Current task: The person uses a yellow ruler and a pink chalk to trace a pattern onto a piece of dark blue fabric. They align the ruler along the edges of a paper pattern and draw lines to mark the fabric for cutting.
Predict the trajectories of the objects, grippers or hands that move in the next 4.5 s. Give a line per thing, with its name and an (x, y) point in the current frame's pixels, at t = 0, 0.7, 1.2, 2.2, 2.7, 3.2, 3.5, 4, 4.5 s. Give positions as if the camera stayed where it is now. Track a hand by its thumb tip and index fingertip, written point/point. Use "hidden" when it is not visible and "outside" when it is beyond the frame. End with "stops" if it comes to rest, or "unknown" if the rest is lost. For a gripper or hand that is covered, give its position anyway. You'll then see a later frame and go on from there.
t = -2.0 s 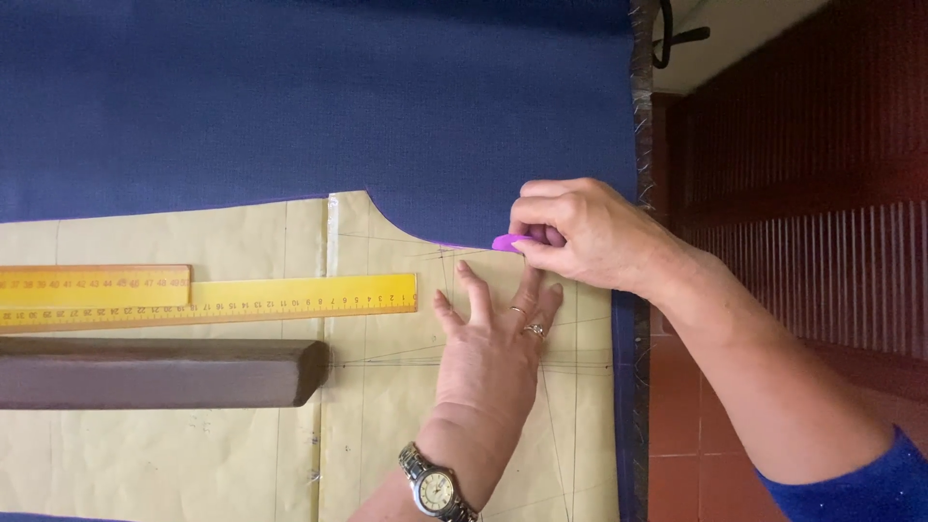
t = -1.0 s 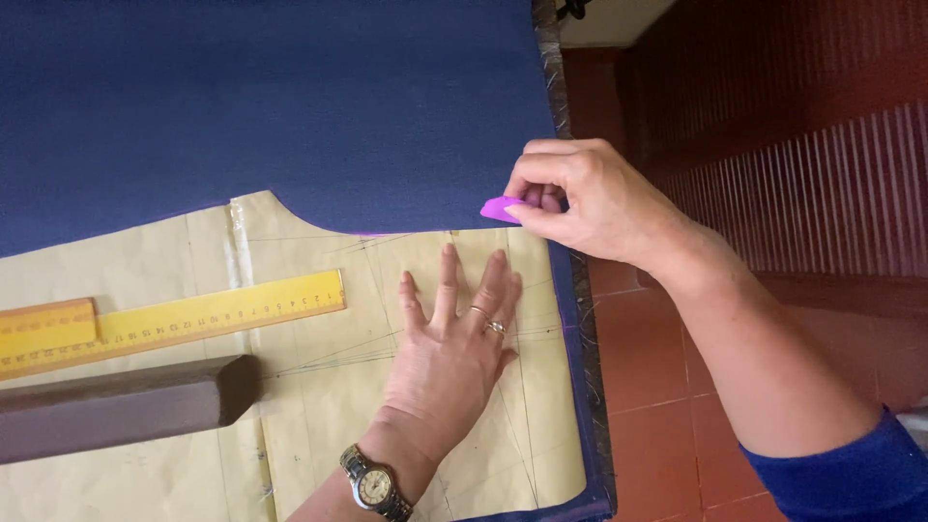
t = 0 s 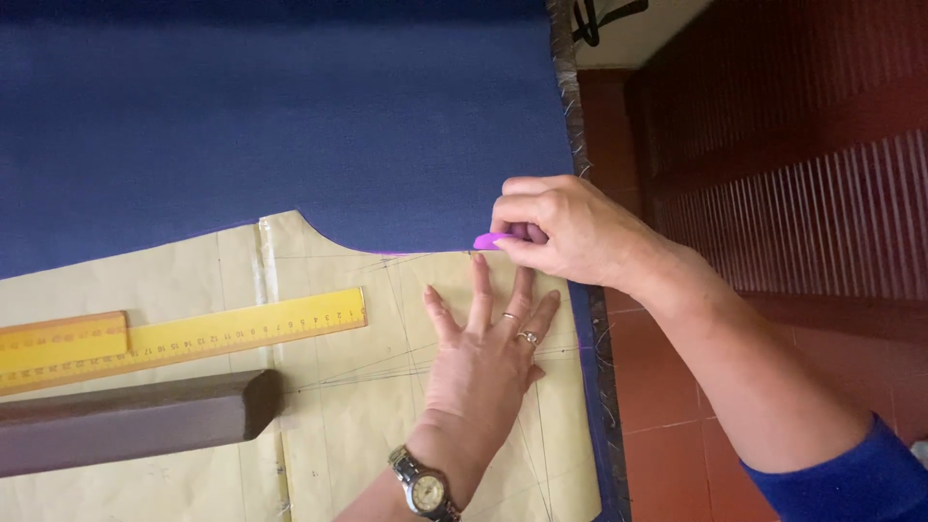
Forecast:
pink tailor's chalk: (494, 241) (500, 244) (518, 242) (545, 242) (545, 243) (557, 243) (620, 252) (624, 296) (572, 322)
left hand: (546, 372)/(556, 293) (543, 375)/(558, 290) (547, 372)/(564, 290) (547, 369)/(562, 289) (541, 363)/(562, 290) (544, 359)/(561, 292) (547, 367)/(565, 292) (526, 427)/(541, 350) outside
right hand: (491, 243)/(512, 246) (507, 243)/(536, 249) (517, 242)/(538, 249) (545, 244)/(562, 249) (552, 244)/(574, 251) (563, 245)/(588, 250) (625, 262)/(631, 264) (636, 302)/(637, 299) (584, 335)/(584, 329)

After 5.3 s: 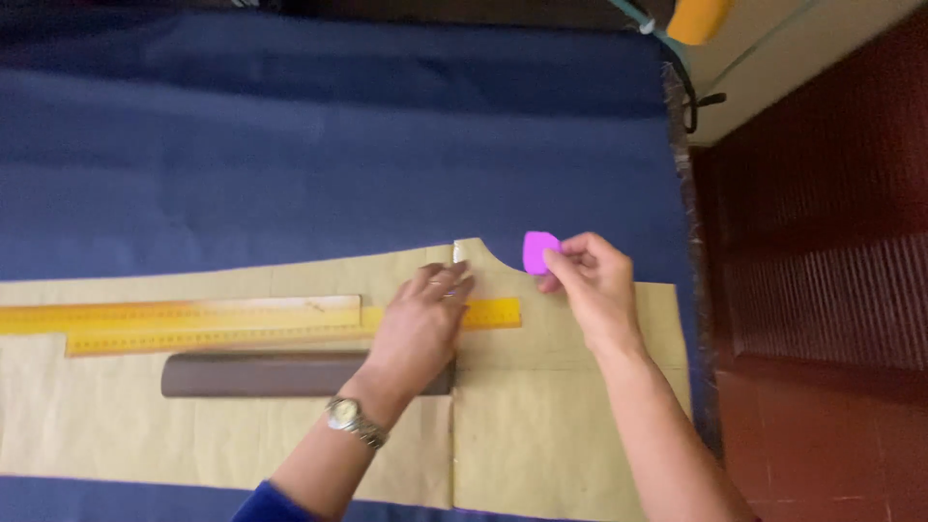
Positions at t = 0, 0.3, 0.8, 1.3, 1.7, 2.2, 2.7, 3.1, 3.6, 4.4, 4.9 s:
pink tailor's chalk: (541, 252) (496, 234) (494, 234) (490, 233) (500, 218) (537, 435) outside outside (485, 520) outside outside
left hand: (459, 309)/(470, 282) (460, 298)/(476, 269) (457, 297)/(481, 267) (457, 298)/(481, 267) (457, 300)/(479, 270) (468, 443)/(472, 444) (475, 480)/(486, 454) (475, 487)/(485, 457) (472, 490)/(483, 456) (492, 440)/(506, 423) (523, 479)/(536, 472)
right hand: (546, 251)/(552, 251) (499, 236)/(505, 233) (497, 238)/(499, 234) (495, 234)/(497, 232) (505, 223)/(509, 219) (538, 444)/(546, 437) outside outside outside outside outside

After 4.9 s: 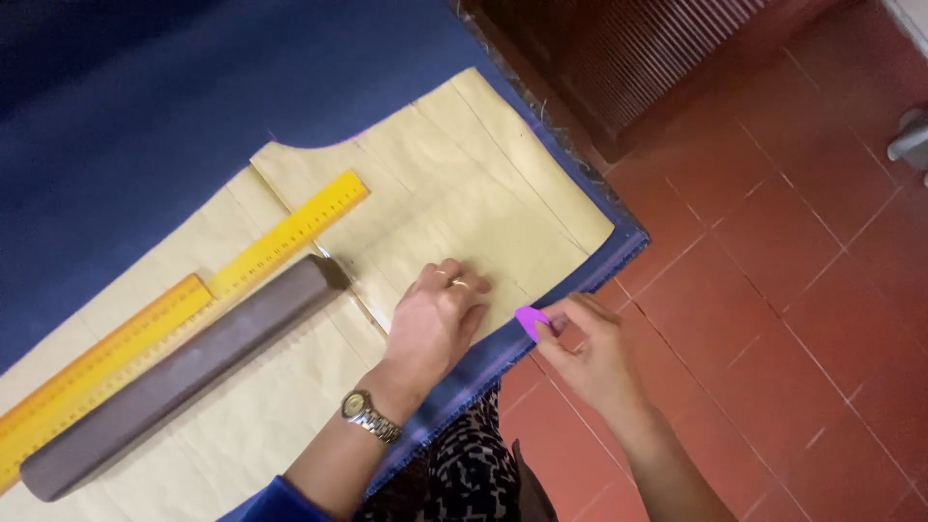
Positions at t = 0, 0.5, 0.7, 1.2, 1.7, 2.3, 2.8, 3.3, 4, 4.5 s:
pink tailor's chalk: (532, 322) (531, 316) (526, 326) (515, 329) (516, 336) (662, 239) (669, 176) (616, 184) (611, 183) (668, 144)
left hand: (479, 312)/(484, 298) (496, 321)/(501, 295) (491, 323)/(501, 294) (489, 326)/(499, 292) (490, 325)/(500, 291) (504, 271)/(519, 249) (550, 247)/(574, 213) (545, 243)/(584, 205) (534, 239)/(578, 210) (537, 237)/(584, 203)
right hand: (537, 327)/(536, 325) (535, 324)/(535, 320) (528, 331)/(529, 329) (521, 335)/(519, 333) (524, 344)/(528, 346) (675, 246)/(675, 243) (679, 178)/(679, 179) (622, 185)/(627, 185) (614, 183)/(618, 186) (681, 146)/(683, 150)

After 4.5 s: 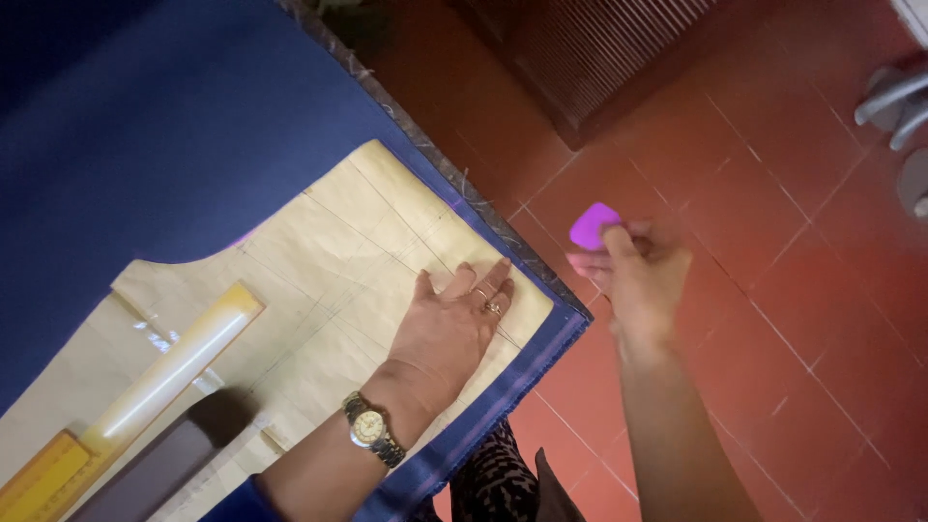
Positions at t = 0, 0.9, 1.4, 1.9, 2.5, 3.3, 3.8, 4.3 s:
pink tailor's chalk: (594, 226) (584, 200) (539, 189) (492, 231) (464, 257) (455, 260) (275, 437) (471, 456)
yellow ruler: (116, 426) (116, 426) (116, 426) (116, 426) (61, 486) (69, 489) outside outside
left hand: (455, 339)/(507, 292) (327, 403)/(316, 375) outside outside (49, 510)/(36, 467) (86, 471)/(79, 436) (88, 489)/(128, 442) outside
right hand: (607, 233)/(612, 230) (592, 201)/(600, 204) (547, 189)/(554, 190) (503, 230)/(510, 230) (472, 257)/(478, 255) (464, 260)/(471, 260) (295, 428)/(280, 436) (478, 450)/(482, 436)

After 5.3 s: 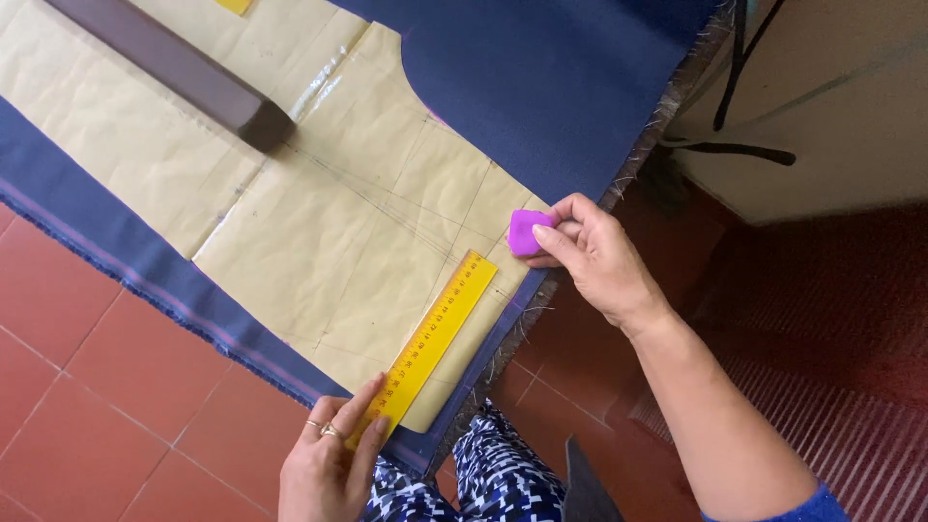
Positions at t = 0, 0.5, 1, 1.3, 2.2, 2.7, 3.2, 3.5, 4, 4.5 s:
pink tailor's chalk: (531, 232) (408, 326) (465, 279) (532, 236) (533, 241) (532, 242) (532, 243) (537, 240) (591, 224) (549, 238)
yellow ruler: (352, 441) (205, 443) outside (357, 458) (371, 454) (371, 453) (372, 453) (369, 455) (132, 472) outside
left hand: (384, 421)/(380, 372) (319, 377)/(317, 370) (165, 493)/(128, 451) (380, 446)/(372, 389) (397, 443)/(393, 389) (397, 441)/(395, 390) (398, 440)/(396, 389) (391, 438)/(391, 389) (120, 447)/(86, 406) outside
right hand: (533, 231)/(538, 229) (420, 340)/(424, 325) (485, 278)/(476, 275) (540, 238)/(550, 240) (539, 244)/(550, 245) (540, 245)/(549, 244) (540, 244)/(548, 244) (545, 242)/(554, 242) (601, 228)/(604, 231) (560, 242)/(562, 246)

